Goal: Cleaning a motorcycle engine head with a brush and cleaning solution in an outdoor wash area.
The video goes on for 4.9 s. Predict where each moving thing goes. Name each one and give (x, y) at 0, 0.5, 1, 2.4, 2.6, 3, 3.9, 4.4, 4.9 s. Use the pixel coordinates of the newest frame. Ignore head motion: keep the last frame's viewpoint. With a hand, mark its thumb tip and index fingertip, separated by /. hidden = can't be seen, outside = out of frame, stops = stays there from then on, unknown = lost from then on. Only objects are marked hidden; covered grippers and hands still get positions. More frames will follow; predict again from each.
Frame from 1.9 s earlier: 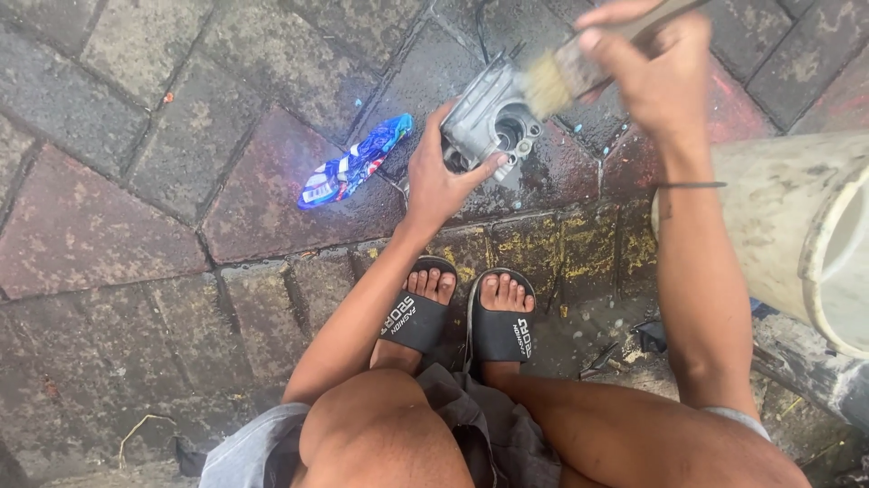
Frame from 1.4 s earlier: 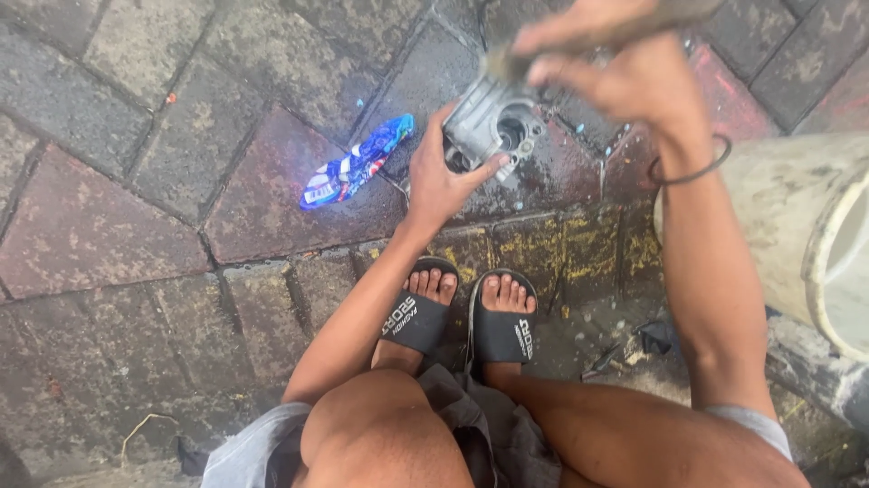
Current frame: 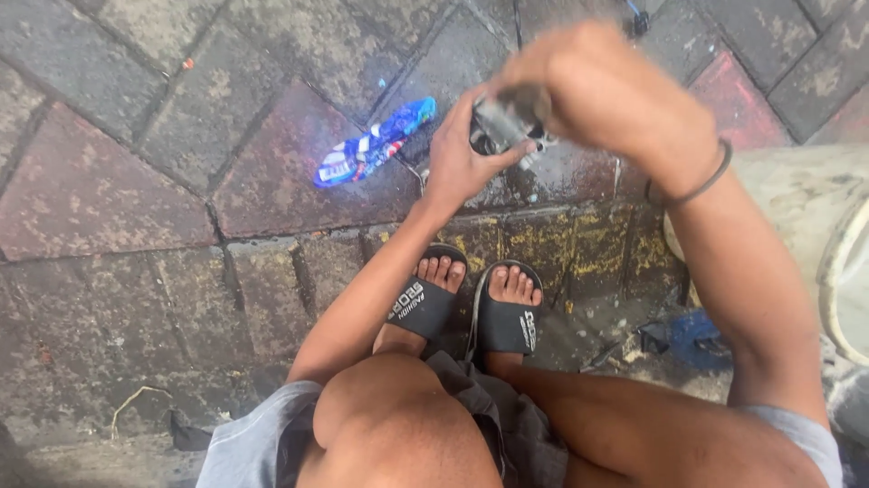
silver engine cylinder head: (505, 125) (516, 103) (537, 87) (550, 103) (593, 94) (622, 93) (669, 104) (658, 104) (638, 118)
wooden-handled paintbrush: (527, 103) (589, 89) (542, 148) (699, 75) (737, 83) (748, 110) (720, 141) (731, 157) (701, 195)
left hand: (533, 148)/(494, 82) (535, 145)/(495, 79) (530, 144)/(493, 76) (529, 139)/(496, 81) (556, 132)/(536, 67) (590, 130)/(561, 58) (626, 132)/(643, 71) (618, 159)/(642, 80) (598, 183)/(629, 130)
right hand: (539, 95)/(495, 102) (549, 102)/(528, 97) (520, 163)/(498, 159) (643, 71)/(656, 44) (685, 82)/(699, 53) (686, 98)/(705, 72) (686, 119)/(703, 99) (711, 138)/(726, 117) (689, 183)/(700, 162)

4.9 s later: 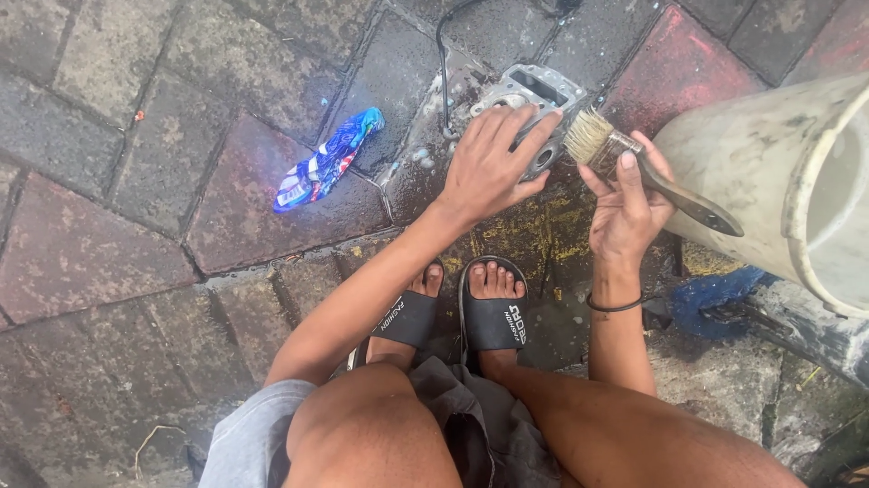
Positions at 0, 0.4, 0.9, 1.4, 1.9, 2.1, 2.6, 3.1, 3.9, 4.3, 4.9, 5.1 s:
silver engine cylinder head: (530, 111) (505, 120) (505, 120) (505, 120) (505, 120) (505, 120) (535, 121) (494, 102) (391, 93) (377, 92) (388, 111) (383, 120)
wooden-handled paintbrush: (645, 169) (654, 163) (618, 144) (559, 141) (559, 139) (660, 153) (726, 174) (654, 150) (577, 128) (557, 106) (544, 37) (555, 43)
blue soap packet: (327, 161) (331, 155) (360, 141) (418, 174) (396, 160) (365, 170) (366, 177) stops
left hand: (546, 173)/(558, 117) (376, 150)/(342, 93) (375, 140)/(364, 119) (417, 169)/(441, 141) (436, 174)/(424, 104) (440, 188)/(405, 95) (536, 181)/(532, 132) (456, 141)/(458, 70) (400, 124)/(398, 67) (400, 125)/(390, 72) (410, 143)/(412, 75) (414, 143)/(414, 71)
right hand: (628, 159)/(639, 136) (636, 157)/(648, 131) (590, 133)/(595, 97) (511, 137)/(509, 112) (545, 135)/(528, 116) (630, 139)/(627, 111) (707, 156)/(712, 132) (616, 144)/(634, 113) (535, 129)/(532, 116) (495, 117)/(491, 100) (494, 54)/(498, 30) (513, 56)/(519, 54)

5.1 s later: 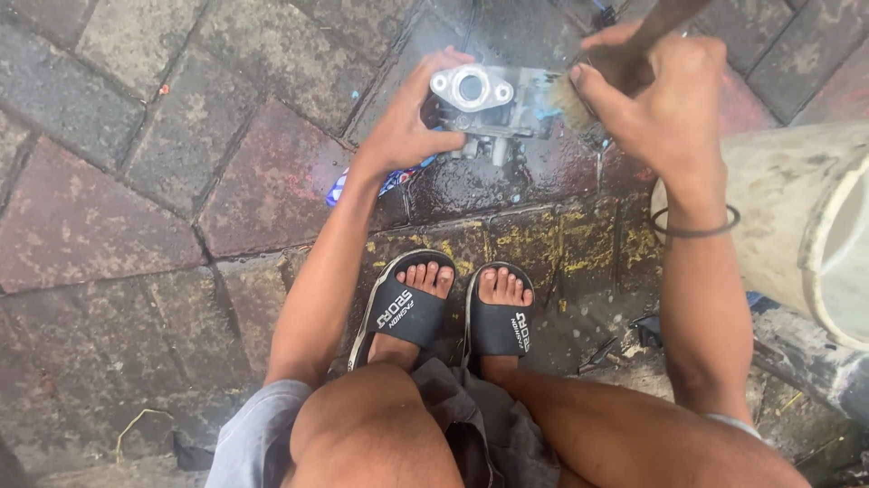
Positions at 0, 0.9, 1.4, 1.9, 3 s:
silver engine cylinder head: (489, 106) (534, 93) (601, 103) (562, 103) (503, 72)
wooden-handled paintbrush: (627, 52) outside outside outside (638, 94)
left hand: (470, 136)/(475, 65) (489, 125)/(487, 57) (517, 128)/(514, 57) (497, 134)/(492, 52) (460, 8)/(450, 46)

